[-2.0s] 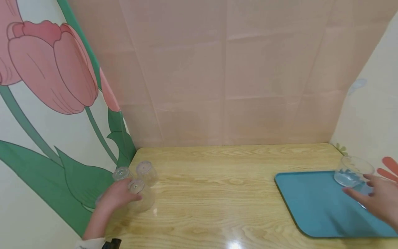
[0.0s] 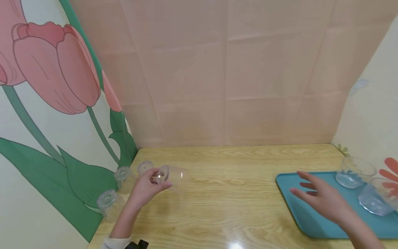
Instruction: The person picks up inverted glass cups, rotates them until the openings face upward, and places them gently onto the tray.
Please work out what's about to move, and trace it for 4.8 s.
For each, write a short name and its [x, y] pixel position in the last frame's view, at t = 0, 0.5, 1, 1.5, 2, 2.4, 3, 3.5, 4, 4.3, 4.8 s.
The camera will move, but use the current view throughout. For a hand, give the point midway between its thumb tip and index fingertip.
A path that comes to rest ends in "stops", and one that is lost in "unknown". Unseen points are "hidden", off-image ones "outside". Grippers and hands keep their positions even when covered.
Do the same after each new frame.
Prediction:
clear glass cup: [172, 178] [183, 175] [192, 174] [201, 173] [206, 171] [209, 170] [215, 169] [222, 171] [225, 172] stops
left hand: [173, 175] [181, 175] [189, 173] [198, 173] [203, 172] [206, 171] [211, 172] [218, 173] [221, 175] [223, 176] [225, 175]
right hand: [302, 181] [291, 179] [282, 177] [270, 178] [257, 179] [252, 179] [244, 177] [243, 176] stops

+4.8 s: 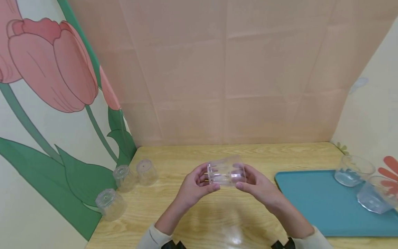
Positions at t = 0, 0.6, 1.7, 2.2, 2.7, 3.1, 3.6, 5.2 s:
clear glass cup: [226, 172] [228, 171] [249, 176] [268, 182] [288, 183] [300, 182] [310, 182] [326, 176]
left hand: [224, 174] [224, 175] [206, 174] [193, 174] [180, 170] [172, 168] [161, 163] [152, 165]
right hand: [241, 173] [244, 173] [264, 174] [280, 181] [301, 181] [314, 179] [326, 178] [343, 176]

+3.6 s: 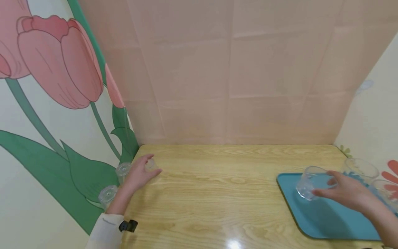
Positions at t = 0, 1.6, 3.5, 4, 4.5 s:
clear glass cup: [313, 183] [329, 178] [326, 176] stops
left hand: [164, 162] [155, 164] [154, 169] stops
right hand: [329, 180] [346, 179] [343, 173] [343, 172] [343, 168]

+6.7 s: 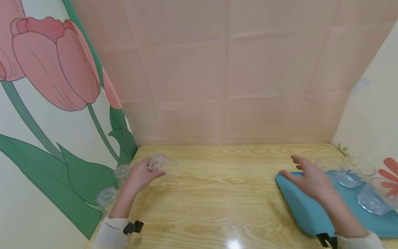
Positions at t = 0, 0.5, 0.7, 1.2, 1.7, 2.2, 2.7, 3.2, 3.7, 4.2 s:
clear glass cup: [164, 165] [168, 165] [169, 164] [179, 165] [190, 167] [201, 168] [206, 169] [212, 170] [217, 171] [221, 172]
left hand: [166, 165] [170, 163] [173, 163] [182, 166] [190, 167] [198, 170] [205, 171] [212, 172] [216, 172] [220, 173]
right hand: [293, 164] [284, 166] [280, 167] [269, 170] [259, 171] [250, 173] [243, 175] [239, 176] stops

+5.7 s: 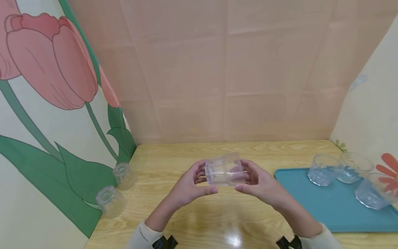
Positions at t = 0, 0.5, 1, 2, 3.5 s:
clear glass cup: [225, 170] [232, 171] [243, 172] [262, 174] [290, 179]
left hand: [221, 174] [217, 175] [206, 177] [191, 178] [166, 177]
right hand: [241, 173] [250, 174] [261, 174] [279, 174] [307, 180]

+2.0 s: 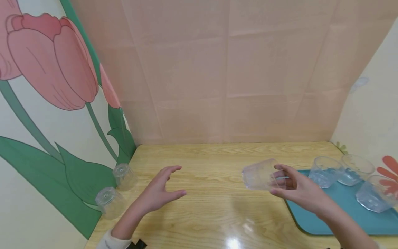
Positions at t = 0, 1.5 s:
clear glass cup: [262, 176] [290, 180]
left hand: [191, 179] [166, 178]
right hand: [280, 176] [308, 182]

